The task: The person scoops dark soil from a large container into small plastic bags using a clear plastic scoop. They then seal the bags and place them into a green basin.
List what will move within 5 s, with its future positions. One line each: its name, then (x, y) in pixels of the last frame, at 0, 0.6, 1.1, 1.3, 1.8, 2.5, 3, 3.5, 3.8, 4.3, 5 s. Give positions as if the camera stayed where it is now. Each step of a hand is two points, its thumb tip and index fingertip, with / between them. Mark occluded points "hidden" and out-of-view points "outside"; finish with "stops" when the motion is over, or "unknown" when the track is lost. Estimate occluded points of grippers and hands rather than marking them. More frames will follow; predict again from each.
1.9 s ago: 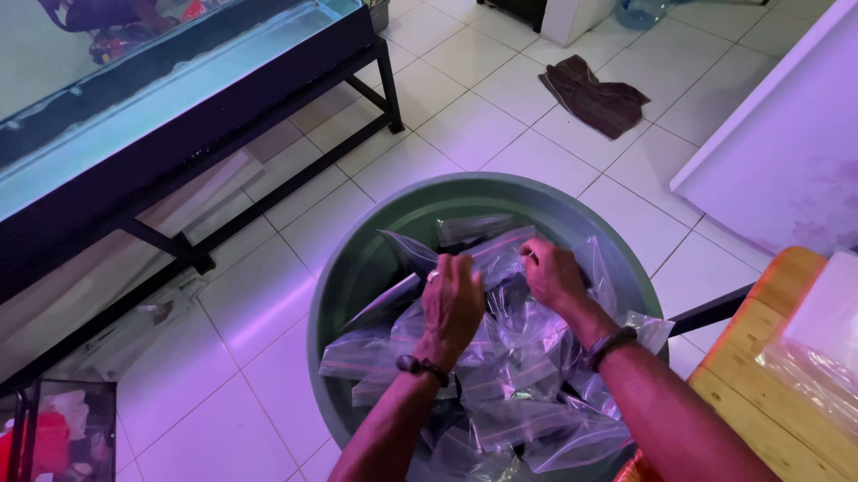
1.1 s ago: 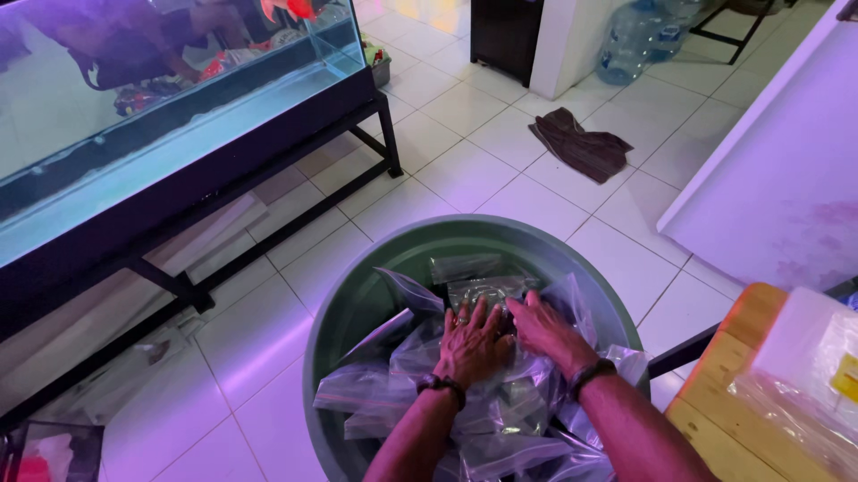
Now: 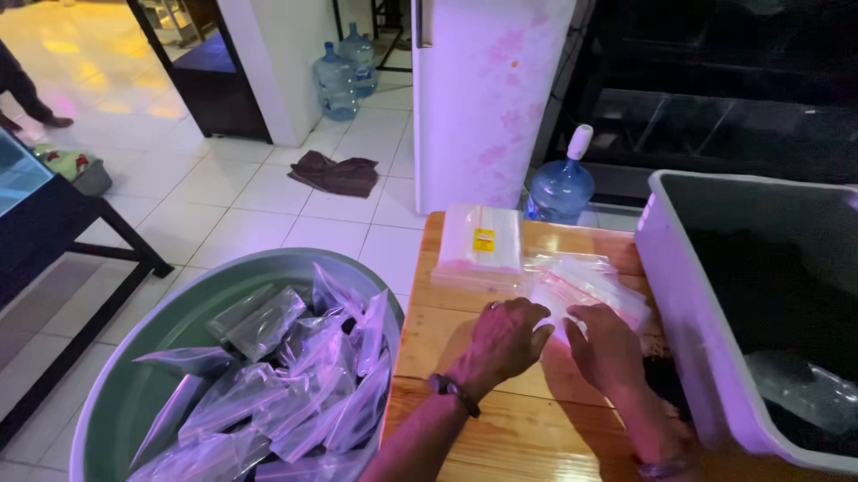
clear zip bag with red seal: (574, 297) (583, 306) (579, 307) (583, 311) (579, 312) (528, 350) (526, 332) (531, 327) (535, 325) (537, 326) (576, 312)
left hand: (552, 328)/(549, 316) (562, 335)/(549, 303) (565, 326)/(543, 299) (558, 313)/(538, 290) (557, 327)/(557, 323) (589, 305)/(587, 288) (600, 322)/(589, 328) (586, 322)/(580, 346) (603, 330)/(590, 338) (594, 329)/(592, 343) (604, 326)/(602, 316)
right hand: (567, 322)/(569, 312) (589, 346)/(586, 341) (579, 347)/(585, 341) (572, 357)/(580, 349) (600, 329)/(606, 299) (584, 348)/(564, 355) (584, 346)/(587, 356) (583, 343)/(600, 363) (594, 338)/(590, 342) (597, 338)/(596, 330) (636, 334)/(619, 306)

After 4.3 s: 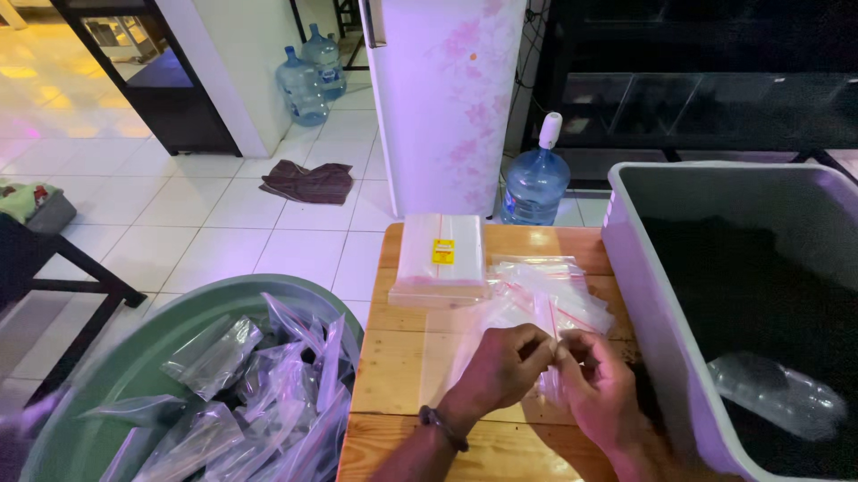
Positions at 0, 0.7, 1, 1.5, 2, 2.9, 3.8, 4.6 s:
clear zip bag with red seal: (496, 343) (531, 330) (598, 328) (689, 368) (700, 343) (711, 355) (719, 360) (712, 340)
clear plastic scoop: (778, 395) (778, 395) (778, 395) (778, 395) (770, 368) (772, 351) (787, 307) (821, 310)
left hand: (551, 345)/(551, 360) (557, 345)/(553, 336) (576, 374)/(558, 376) (666, 358)/(643, 344) (683, 320)/(672, 316) (689, 343)/(677, 325) (713, 333)/(698, 327) (695, 327)/(674, 322)
right hand: (557, 352)/(556, 343) (592, 349)/(571, 321) (651, 359)/(649, 321) (810, 312)/(771, 307) (806, 403)/(768, 353) (773, 395)/(735, 344) (842, 348)/(758, 292) (857, 327)/(819, 294)

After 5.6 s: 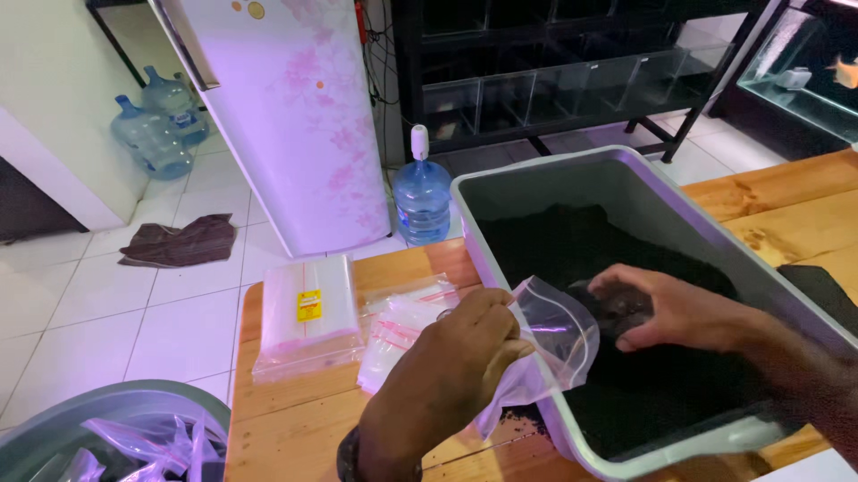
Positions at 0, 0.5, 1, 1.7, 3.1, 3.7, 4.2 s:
clear plastic scoop: (610, 307) (640, 286) (577, 306) (594, 338) (594, 300) (625, 287) (596, 360)
right hand: (620, 351)/(588, 296) (664, 338)/(637, 256) (628, 324)/(555, 285) (611, 346)/(581, 349) (639, 337)/(581, 266) (675, 325)/(623, 248) (617, 361)/(559, 348)

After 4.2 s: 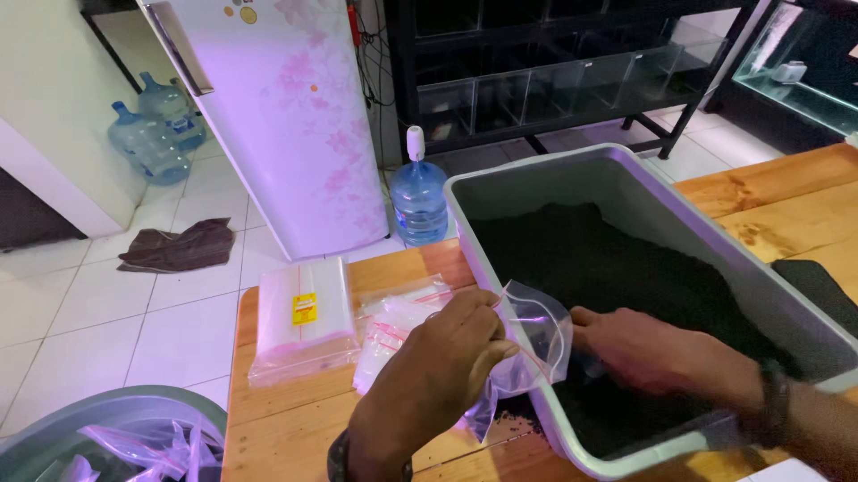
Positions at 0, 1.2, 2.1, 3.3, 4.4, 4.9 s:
clear plastic scoop: (590, 359) (557, 303) (559, 290) (580, 305) (552, 289) (577, 280)
right hand: (611, 360)/(554, 348) (617, 321)/(540, 291) (566, 306)/(543, 284) (621, 344)/(560, 278) (550, 316)/(543, 297) (545, 323)/(549, 308)

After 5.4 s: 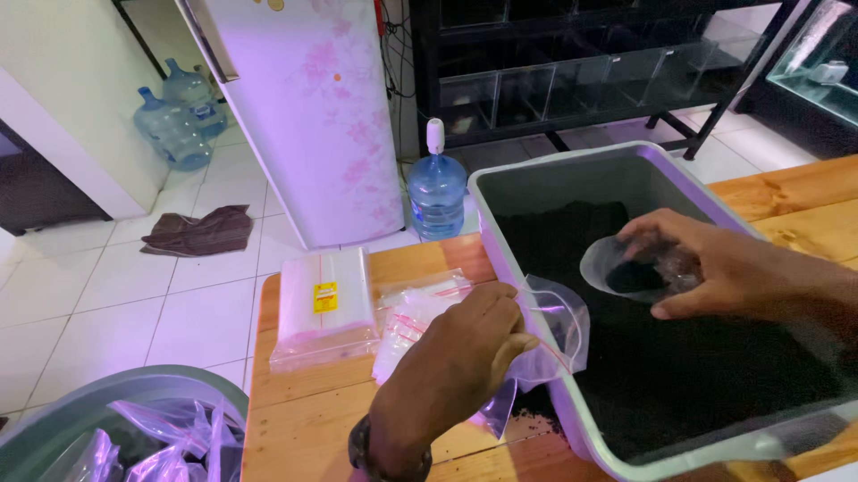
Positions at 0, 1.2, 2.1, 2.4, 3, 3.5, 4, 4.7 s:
clear plastic scoop: (639, 268) (594, 328) (664, 274) (602, 293) (635, 262) (579, 291) (585, 292) (613, 286)
right hand: (659, 319)/(621, 241) (601, 335)/(581, 329) (680, 326)/(653, 263) (639, 321)/(585, 271) (674, 293)/(633, 227) (595, 307)/(570, 292) (614, 322)/(572, 283) (652, 323)/(601, 260)

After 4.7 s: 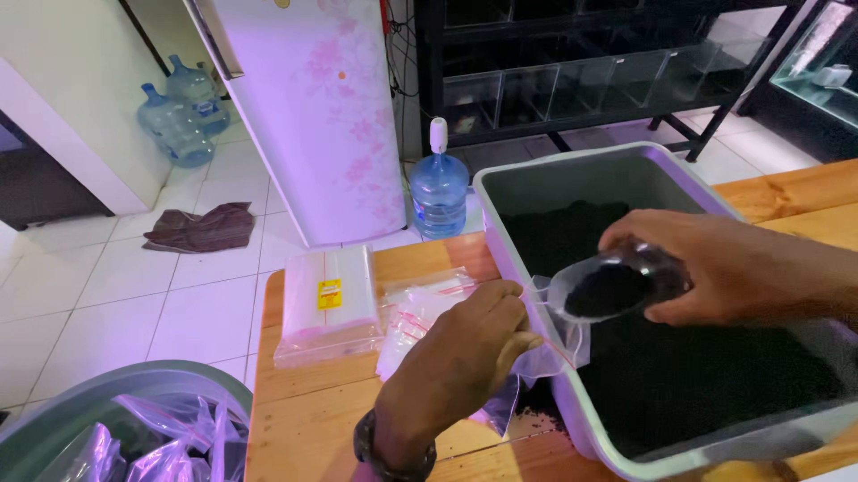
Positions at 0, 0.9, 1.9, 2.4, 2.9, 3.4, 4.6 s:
clear zip bag with red seal: (540, 351) (541, 348) (540, 347) (539, 350) (538, 347) (521, 354) (431, 391)
clear plastic scoop: (617, 285) (656, 321) (677, 292) (572, 296) (665, 308) (603, 352) hidden
left hand: (539, 339)/(521, 335) (536, 339)/(518, 336) (535, 340)/(521, 337) (533, 341)/(529, 325) (536, 339)/(519, 335) (517, 288)/(522, 275) (371, 323)/(384, 333)
right hand: (655, 322)/(604, 259) (693, 326)/(656, 306) (692, 345)/(652, 277) (636, 320)/(550, 273) (696, 354)/(665, 269) (556, 384)/(565, 337) (519, 342)/(512, 334)

